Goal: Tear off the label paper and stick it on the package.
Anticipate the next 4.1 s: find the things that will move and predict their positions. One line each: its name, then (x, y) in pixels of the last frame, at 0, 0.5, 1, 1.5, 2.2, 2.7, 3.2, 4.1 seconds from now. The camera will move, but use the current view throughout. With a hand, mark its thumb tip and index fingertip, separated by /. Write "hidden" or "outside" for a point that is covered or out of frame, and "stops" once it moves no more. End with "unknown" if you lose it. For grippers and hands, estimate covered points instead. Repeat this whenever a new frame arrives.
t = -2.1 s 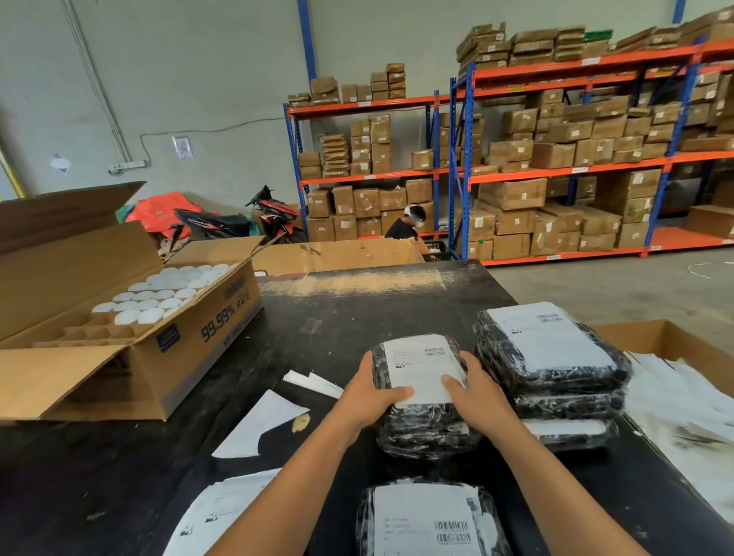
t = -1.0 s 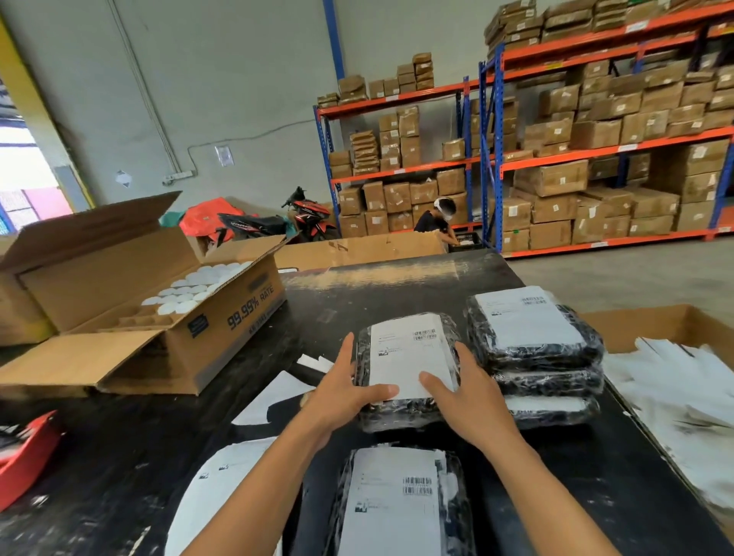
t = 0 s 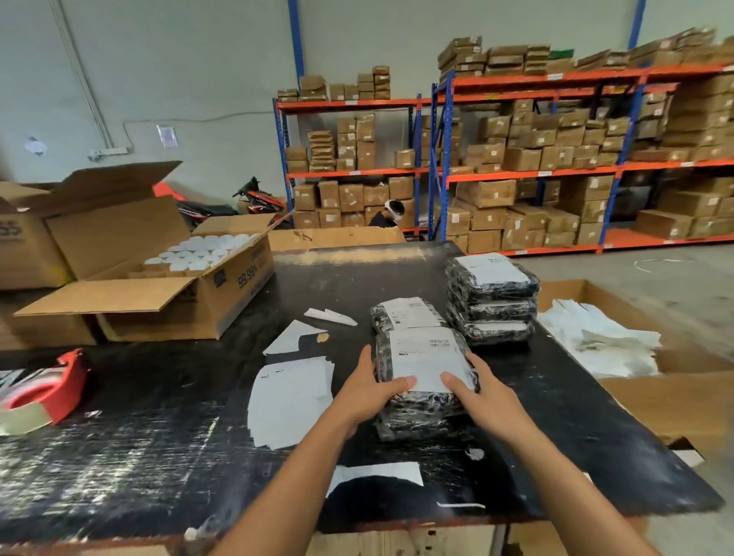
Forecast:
white shipping label: hidden (300, 398) (295, 399) (305, 366) (303, 267) (306, 269) (319, 278) (335, 294)
left hand: (418, 380)/(367, 342) (310, 363)/(287, 330) (284, 374)/(260, 350) (288, 363)/(274, 340) (302, 247)/(298, 217) (309, 245)/(307, 213) (329, 231)/(310, 195) (328, 243)/(318, 215)
right hand: (442, 371)/(463, 348) (344, 350)/(344, 344) (305, 360)/(323, 347) (318, 346)/(323, 328) (333, 236)/(343, 210) (341, 242)/(338, 210) (337, 240)/(348, 215) (341, 249)/(353, 225)

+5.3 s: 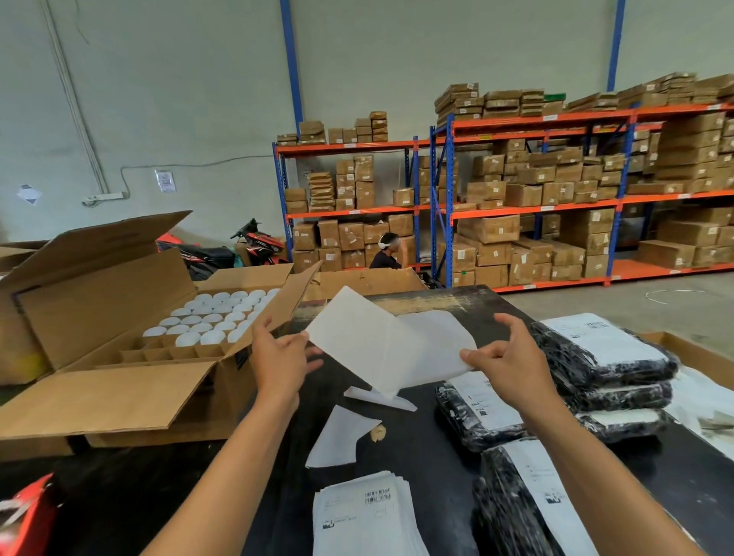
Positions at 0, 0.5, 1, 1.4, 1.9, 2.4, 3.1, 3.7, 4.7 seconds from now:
white shipping label: (361, 338) (333, 356) (283, 393) (279, 420) (388, 376) (481, 339) (492, 371) (491, 385) (492, 394)
white label backing paper: (436, 346) (457, 350) (388, 378) (362, 442) (377, 437) stops
left hand: (302, 333)/(266, 312) (267, 346)/(231, 326) (250, 351)/(218, 323) (249, 368)/(221, 339) (345, 330)/(331, 314) (452, 324)/(407, 301) (468, 375)/(427, 327) (465, 388)/(429, 342) (467, 397)/(438, 350)
right hand: (459, 347)/(492, 312) (499, 344)/(525, 314) (382, 364)/(378, 332) (350, 398)/(350, 379) (375, 373)/(380, 332) (492, 330)/(496, 305) (510, 362)/(513, 331) (510, 377)/(512, 349) (511, 386)/(509, 356)

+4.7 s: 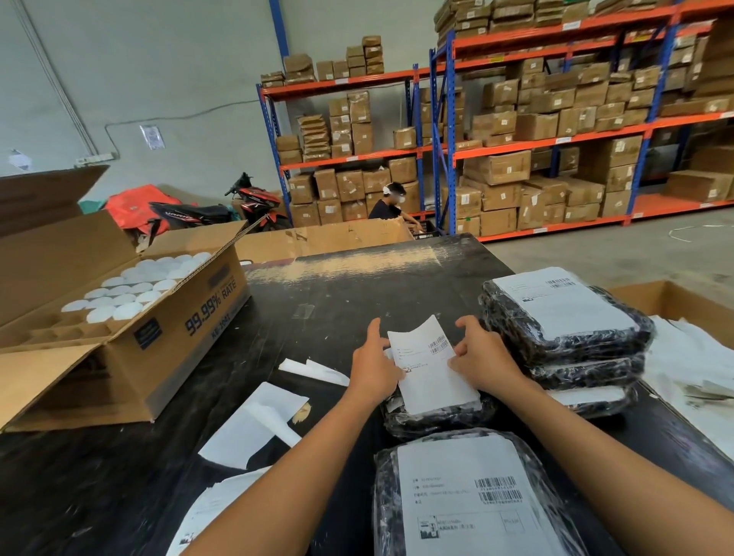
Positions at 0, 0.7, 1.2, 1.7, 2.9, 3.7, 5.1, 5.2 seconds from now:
black plastic-wrapped package: (438, 401) (438, 401) (438, 401) (438, 401) (438, 401) (438, 401) (438, 401) (423, 388)
left hand: (400, 372)/(372, 318) (417, 379)/(365, 334) (416, 392)/(368, 342) (419, 406)/(398, 353) (406, 367)/(370, 342) (414, 337)/(389, 353) (408, 386)/(386, 367) (418, 390)/(388, 368)
right hand: (453, 358)/(456, 322) (439, 369)/(458, 339) (445, 381)/(453, 346) (455, 391)/(449, 352) (438, 363)/(442, 331) (431, 348)/(431, 334) (445, 371)/(439, 351) (439, 381)/(444, 354)

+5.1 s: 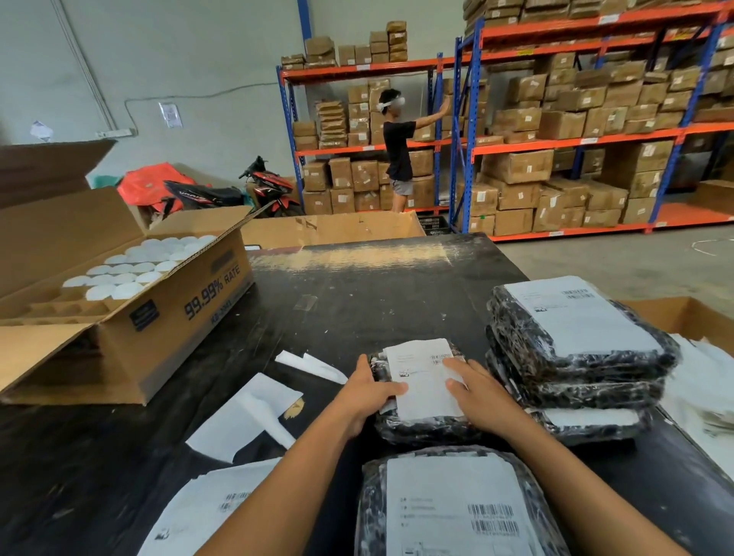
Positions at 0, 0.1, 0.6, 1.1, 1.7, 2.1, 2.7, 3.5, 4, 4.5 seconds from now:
black plastic-wrapped package: (422, 392) (423, 393) (426, 392) (423, 363) outside outside outside outside stops
white shipping label: (424, 378) (425, 379) (430, 382) (431, 352) outside hidden hidden hidden hidden hidden
white shipping label: hidden hidden hidden hidden hidden hidden outside outside outside (90, 496)
left hand: (406, 390)/(385, 368) (416, 395)/(387, 368) (420, 418)/(393, 386) (404, 380)/(351, 323) outside/(381, 428) outside/(403, 542) outside (180, 553)/(193, 499) outside/(194, 501) (115, 403)/(142, 362)
right hand: (447, 378)/(442, 356) (440, 387)/(447, 359) (450, 394)/(465, 364) (450, 374)/(447, 332) (519, 523)/(525, 402) outside/(559, 502) outside/(518, 473) (233, 536)/outside (262, 527)/outside (171, 472)/(157, 487)

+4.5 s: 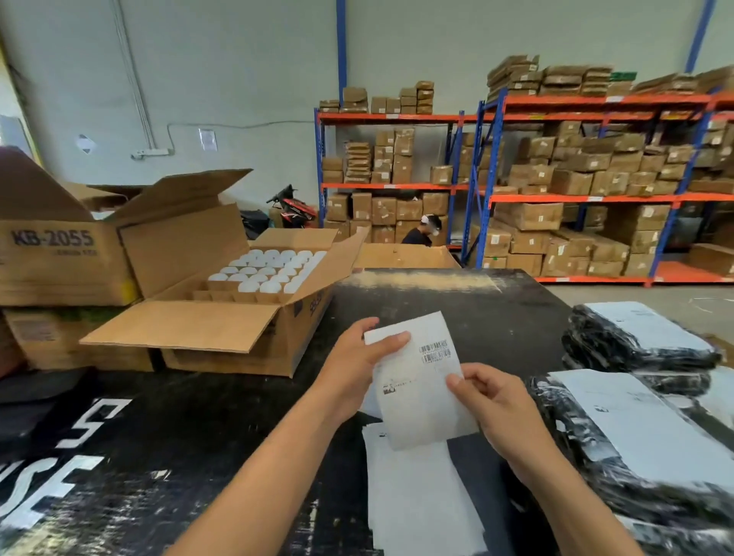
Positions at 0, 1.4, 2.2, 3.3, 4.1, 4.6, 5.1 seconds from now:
white shipping label: (420, 381) (495, 354) (491, 357) (468, 335) (367, 277) (349, 336) (378, 326)
white label backing paper: hidden hidden hidden (479, 289) (523, 279) (434, 354) (424, 394)
left hand: (410, 336)/(386, 321) (477, 290)/(434, 232) (487, 285)/(472, 243) (448, 276)/(429, 249) (310, 261)/(282, 249) (317, 295)/(293, 280) (357, 285)/(341, 273)
right hand: (447, 377)/(439, 386) (513, 301)/(534, 255) (485, 288)/(519, 258) (469, 291)/(494, 258) (570, 269)/(605, 251) (438, 332)/(432, 309) (389, 292)/(395, 273)

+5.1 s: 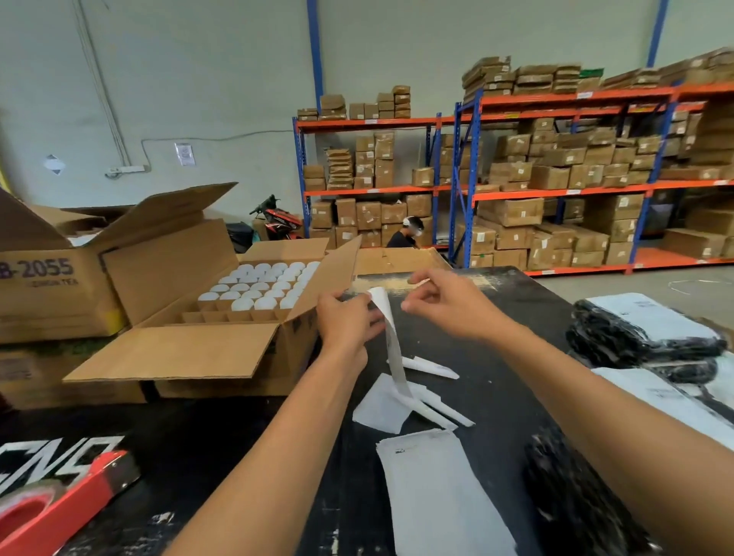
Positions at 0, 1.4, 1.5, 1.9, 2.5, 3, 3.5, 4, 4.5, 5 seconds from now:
white shipping label: (392, 342) (672, 277) (667, 282) (653, 299) (651, 301) (650, 305) (651, 317) (657, 314) (651, 318) (644, 322)
left hand: (365, 299)/(347, 287) (649, 280)/(613, 242) (646, 285)/(609, 248) (632, 304)/(596, 269) (627, 309)/(593, 273) (639, 318)/(599, 266) (643, 320)/(602, 271) (660, 330)/(596, 290) (652, 337)/(590, 296) (637, 325)/(567, 297)
right hand: (400, 305)/(403, 284) (696, 280)/(700, 253) (689, 286)/(692, 260) (673, 301)/(678, 275) (670, 303)/(675, 277) (665, 309)/(663, 276) (664, 316)/(665, 281) (684, 331)/(675, 300) (689, 338)/(677, 303) (672, 320)/(669, 301)

